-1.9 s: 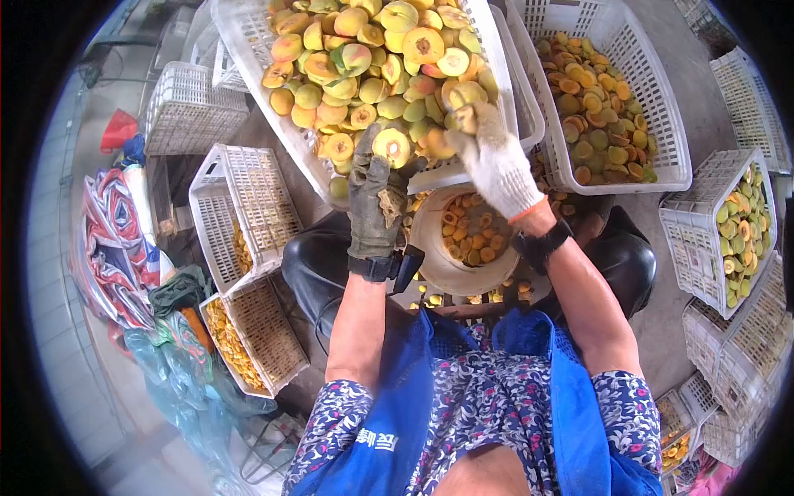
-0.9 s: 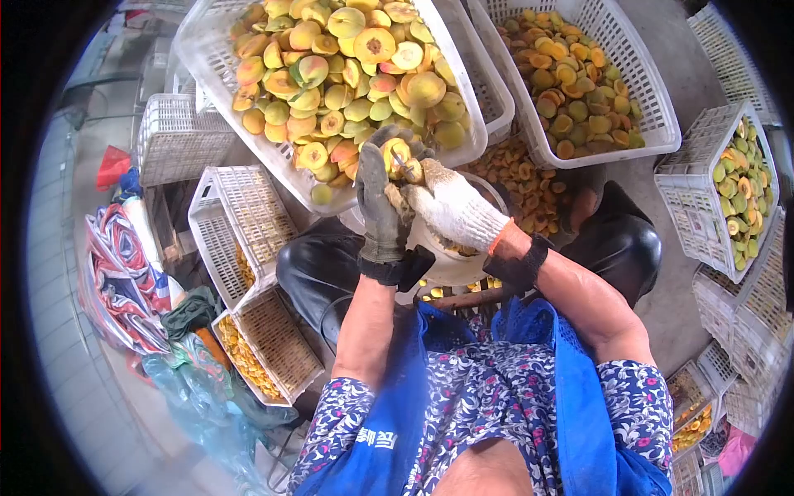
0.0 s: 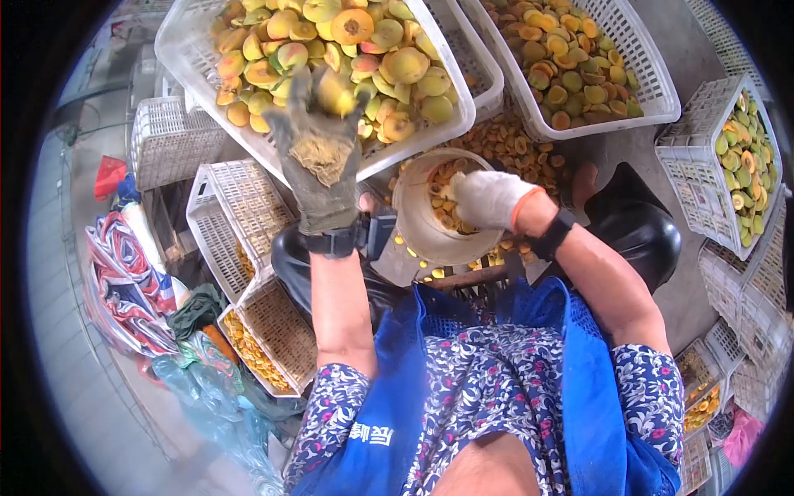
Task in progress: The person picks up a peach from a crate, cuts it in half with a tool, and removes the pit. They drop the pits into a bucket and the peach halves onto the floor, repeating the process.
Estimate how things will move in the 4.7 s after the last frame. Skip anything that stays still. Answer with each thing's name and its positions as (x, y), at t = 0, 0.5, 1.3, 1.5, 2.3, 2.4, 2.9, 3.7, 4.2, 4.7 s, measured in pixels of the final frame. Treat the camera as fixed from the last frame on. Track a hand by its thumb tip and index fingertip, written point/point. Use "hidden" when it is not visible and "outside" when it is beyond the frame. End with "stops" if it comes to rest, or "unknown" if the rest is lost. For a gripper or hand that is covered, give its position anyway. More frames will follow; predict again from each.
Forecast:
pitting tool with wooden handle: (454, 184) (461, 139) (434, 132) (437, 134) (418, 167) (417, 171) (448, 186) (523, 112) (522, 127) (513, 135)
yellow peach half: hidden (389, 127) (410, 116) (422, 116) (404, 153) (403, 158) (327, 145) hidden hidden hidden
left hand: (270, 105)/(304, 73) (392, 127)/(376, 112) (403, 123)/(406, 112) (416, 123)/(415, 111) (365, 118)/(401, 121) (371, 118)/(404, 135) (285, 127)/(318, 129) (468, 228)/(472, 222) (485, 231)/(481, 225) (488, 230)/(487, 224)
right hand: (464, 203)/(465, 197) (470, 161)/(475, 145) (444, 170)/(443, 158) (440, 174)/(440, 160) (427, 190)/(420, 179) (426, 200)/(416, 185) (446, 209)/(454, 203) (524, 146)/(531, 124) (520, 155)/(524, 131) (514, 162)/(517, 137)

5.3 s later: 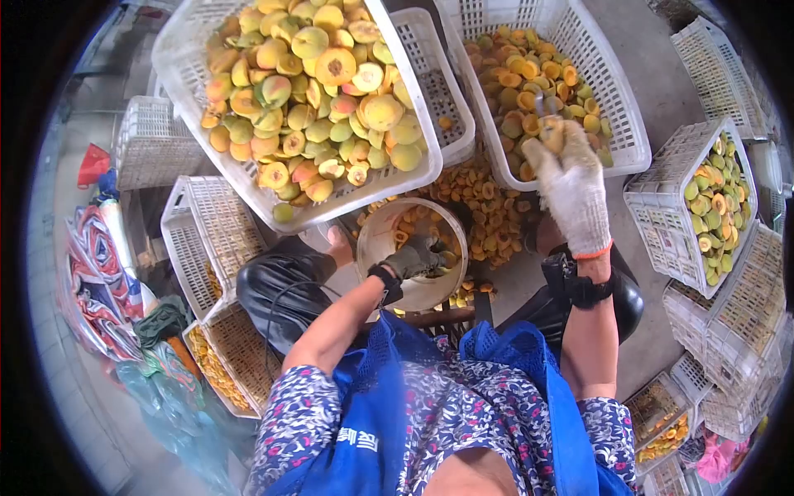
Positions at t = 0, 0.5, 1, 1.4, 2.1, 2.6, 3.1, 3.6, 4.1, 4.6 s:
pitting tool with wooden handle: (548, 124) (535, 105) (412, 128) (388, 126) (376, 167) (378, 171) (369, 184) (368, 234) (412, 249) (409, 192)
yellow peach half: hidden hidden (387, 150) (338, 159) (342, 155) (351, 156) (350, 169) (359, 218) (461, 96) hidden
left hand: (446, 262)/(446, 254) (395, 118)/(375, 93) (407, 171)/(385, 126) (355, 175)/(343, 137) (324, 167)/(329, 140) (338, 172)/(337, 143) (307, 160)/(342, 144) (326, 176)/(358, 195) (364, 144)/(369, 120) (368, 173)/(358, 152)
right hand: (533, 144)/(545, 135) (519, 122)/(529, 112) (389, 158)/(393, 132) (379, 167)/(376, 150) (387, 205)/(381, 189) (381, 213)/(384, 197) (373, 214)/(377, 194) (377, 258)/(374, 263) (422, 263)/(422, 261) (411, 213)/(411, 203)

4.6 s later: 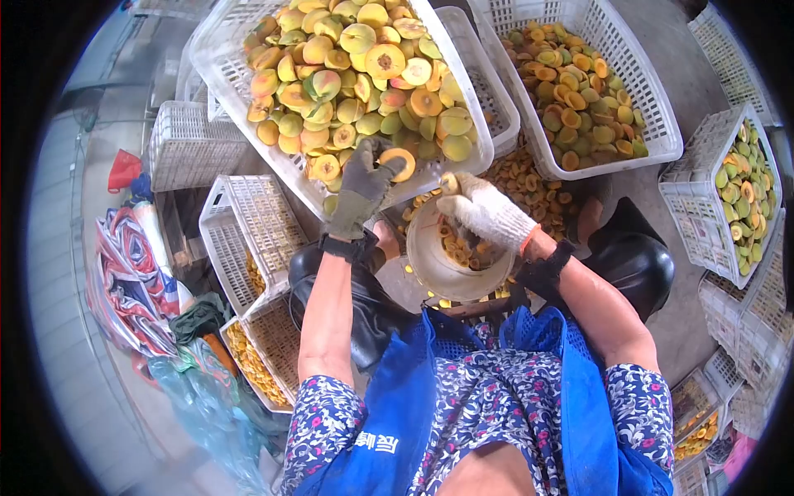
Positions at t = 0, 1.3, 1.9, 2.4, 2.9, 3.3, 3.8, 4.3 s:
pitting tool with wooden handle: (445, 185) (437, 184) (445, 170) (437, 181) (450, 195) (450, 203) (448, 212) (476, 238)
orange peach half: (396, 165) (422, 171) (428, 156) (417, 173) (434, 182) (431, 192) (440, 200) (390, 159)
left hand: (404, 168)/(394, 148) (407, 167)/(414, 150) (407, 153)/(412, 125) (389, 164)/(417, 143) (421, 164)/(446, 165) (433, 183)/(434, 167) (435, 168)/(449, 190) (355, 134)/(386, 139)
right hand: (448, 205)/(448, 196) (436, 201)/(432, 200) (440, 191)/(435, 196) (437, 211)/(444, 185) (461, 223)/(463, 214) (448, 222)/(445, 219) (450, 232)/(447, 221) (483, 252)/(486, 245)

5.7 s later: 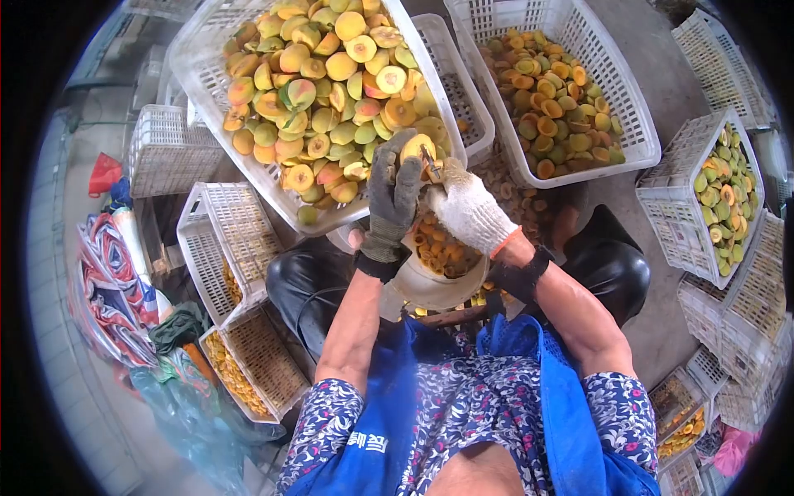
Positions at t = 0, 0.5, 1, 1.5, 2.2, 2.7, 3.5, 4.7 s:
pitting tool with wooden handle: (432, 169) (433, 169) (430, 190) (432, 238) (431, 242) (408, 171) (392, 160) (413, 209)
large orange peach half: (417, 153) (418, 155) (419, 176) (426, 226) hidden hidden hidden hidden
red-blushed peach half: hidden hidden hidden (387, 174) (378, 174) (388, 188) (341, 188) (392, 199)
left hand: (418, 161)/(410, 137) (391, 153)/(410, 135) (403, 155)/(426, 152) (431, 205)/(438, 223) (384, 180)/(365, 155) (382, 195)/(377, 168) (333, 184)/(339, 163) (371, 183)/(397, 175)
right hand: (428, 195)/(437, 181) (432, 199)/(436, 185) (437, 204)/(435, 198) (426, 269)/(421, 268) (439, 259)/(439, 254) (400, 202)/(403, 160) (401, 194)/(391, 181) (418, 227)/(420, 218)

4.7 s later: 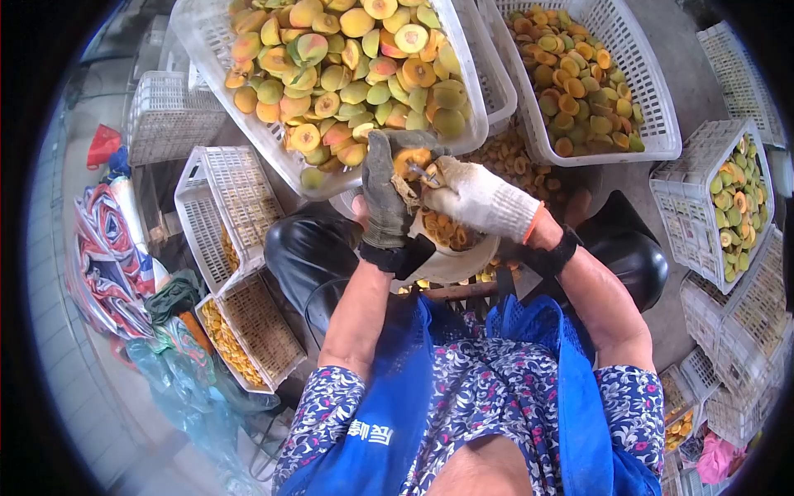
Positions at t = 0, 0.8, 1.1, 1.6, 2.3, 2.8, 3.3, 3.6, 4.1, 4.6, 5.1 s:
pitting tool with wooden handle: (429, 176) (463, 225) (463, 213) (443, 202) (440, 128) (438, 133) (450, 146) (454, 162) (436, 199) (458, 223) (467, 202)
red-blushed peach half: (411, 162) (374, 75) hidden hidden hidden hidden hidden hidden hidden hidden hidden
orange peach half: hidden hidden hidden (385, 129) (412, 120) (416, 120) (437, 131) (433, 148) (433, 193) (388, 89) hidden
left hand: (387, 144)/(416, 138) (370, 114)/(374, 86) (406, 136)/(391, 123) (389, 128)/(372, 116) (374, 111)/(405, 87) (386, 111)/(419, 97) (408, 126)/(433, 107) (407, 100)/(437, 109) (434, 155)/(450, 187) (329, 81)/(368, 60) (462, 109)/(450, 82)
right hand: (434, 195)/(436, 185) (470, 242)/(469, 241) (470, 230)/(472, 226) (451, 233)/(442, 215) (443, 163)/(445, 144) (444, 172)/(444, 159) (448, 174)/(443, 176) (452, 182)/(444, 169) (447, 240)/(441, 236) (466, 231)/(464, 226) (473, 221)/(474, 216)

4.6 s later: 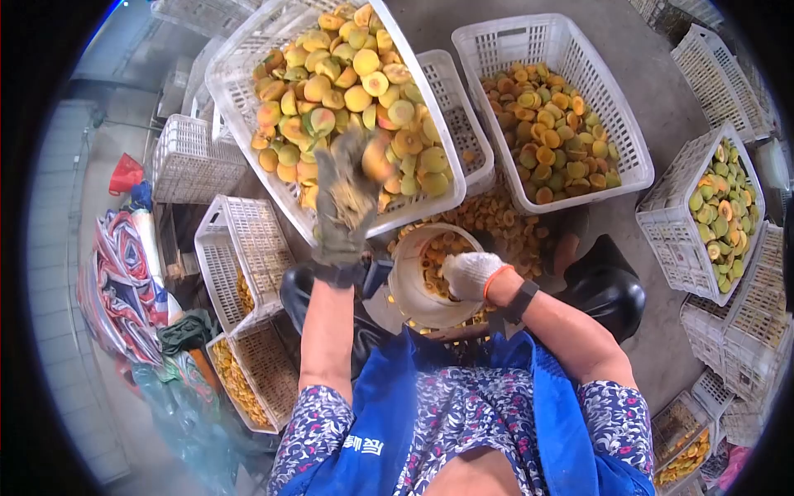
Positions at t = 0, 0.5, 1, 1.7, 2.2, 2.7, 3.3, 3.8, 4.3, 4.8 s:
pitting tool with wooden handle: (445, 269) (451, 250) (436, 172) (389, 178) (394, 205) (401, 219) (408, 217) (413, 240) (445, 275) (441, 244)
yellow-green peach half: hidden hidden (415, 193) (350, 195) (375, 195) (388, 209) (392, 210) (401, 228) (355, 205) hidden
left hand: (333, 153)/(362, 135) (444, 171)/(434, 147) (430, 214)/(404, 173) (350, 209)/(342, 181) (383, 213)/(365, 181) (367, 199)/(388, 191) (388, 206)/(394, 196) (382, 202)/(409, 216) (317, 197)/(347, 185) (395, 190)/(386, 176)
right hand: (452, 276)/(451, 272) (457, 266)/(459, 263) (417, 196)/(421, 187) (391, 207)/(393, 195) (398, 226)/(400, 224) (398, 240)/(403, 225) (415, 247)/(412, 234) (419, 252)/(422, 248) (442, 291)/(440, 286) (443, 262)/(445, 253)

